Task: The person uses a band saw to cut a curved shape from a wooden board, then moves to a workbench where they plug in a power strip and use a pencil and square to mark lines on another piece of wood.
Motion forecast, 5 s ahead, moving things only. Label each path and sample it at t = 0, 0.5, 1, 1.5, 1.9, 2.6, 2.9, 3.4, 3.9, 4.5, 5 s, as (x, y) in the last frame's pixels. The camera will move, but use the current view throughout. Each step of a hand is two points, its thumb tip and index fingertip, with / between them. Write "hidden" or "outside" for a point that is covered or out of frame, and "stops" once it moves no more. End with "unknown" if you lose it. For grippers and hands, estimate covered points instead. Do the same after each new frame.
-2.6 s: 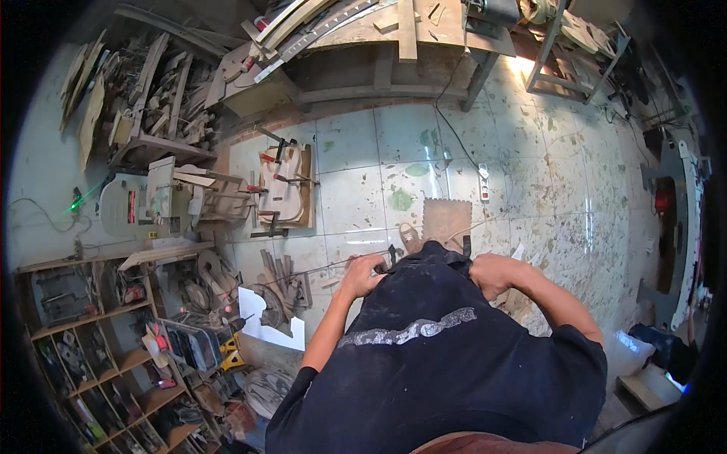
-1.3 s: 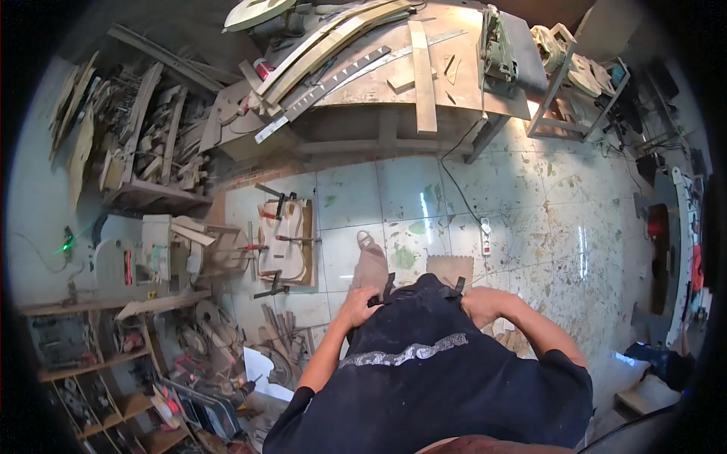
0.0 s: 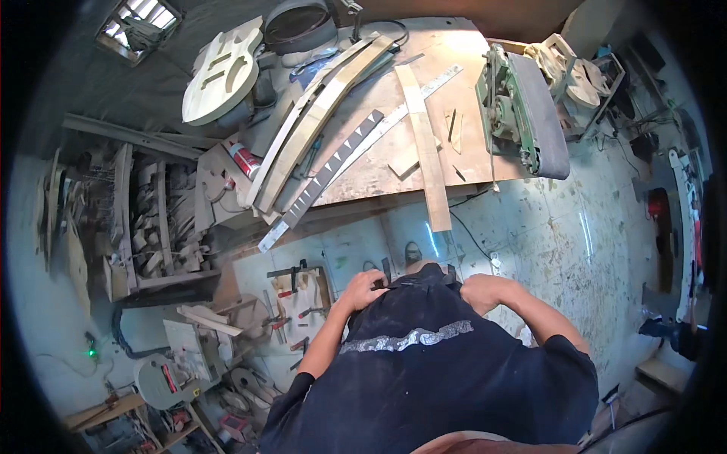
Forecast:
black pencil: (452, 125) (452, 125) (452, 125) (452, 125) (452, 125) (452, 125) (452, 125) (452, 125) (455, 125) (458, 121) (452, 107)
left hand: (389, 293)/(384, 284) (372, 289)/(368, 280) (368, 290)/(365, 281) (369, 287)/(367, 276) (372, 288)/(369, 278) (368, 295)/(365, 284) (368, 299)/(366, 287) (335, 247)/(345, 260) (349, 219)/(337, 224) (351, 215)/(336, 222) (349, 218)/(332, 219)
right hand: (472, 318)/(474, 306) (450, 329)/(457, 316) (445, 331)/(453, 319) (447, 327)/(454, 316) (448, 332)/(455, 320) (445, 325)/(453, 317) (460, 218)/(462, 216) (459, 130)/(450, 121) (460, 133)/(462, 130) (461, 130)/(468, 124) (450, 109)/(453, 117)

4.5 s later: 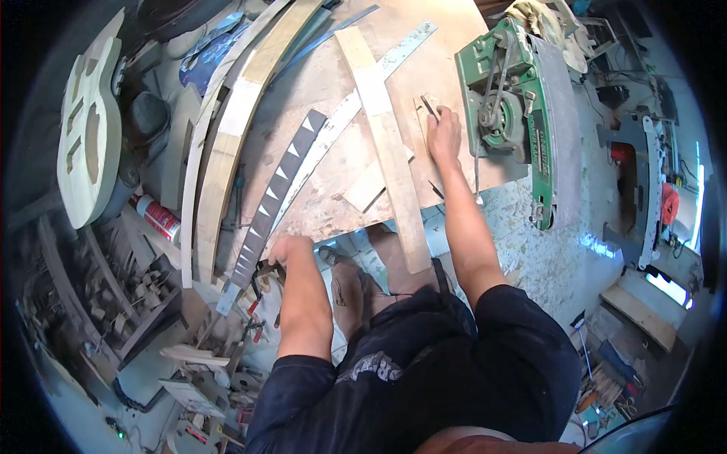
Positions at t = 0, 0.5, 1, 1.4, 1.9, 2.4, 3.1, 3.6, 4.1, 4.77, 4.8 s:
black pencil: (434, 113) (436, 109) (407, 116) stops
right hand: (434, 118)/(442, 107) (426, 102)/(428, 109) (389, 108)/(389, 107) (384, 107)/(388, 109) unknown

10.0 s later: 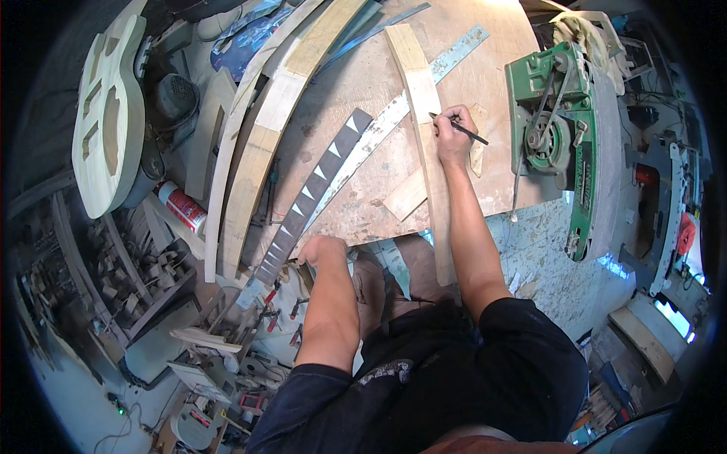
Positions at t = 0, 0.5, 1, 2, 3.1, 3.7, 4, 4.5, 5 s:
left hand: (317, 249)/(302, 258) (317, 246)/(310, 260) (311, 249)/(316, 258) (303, 255)/(323, 253) stops

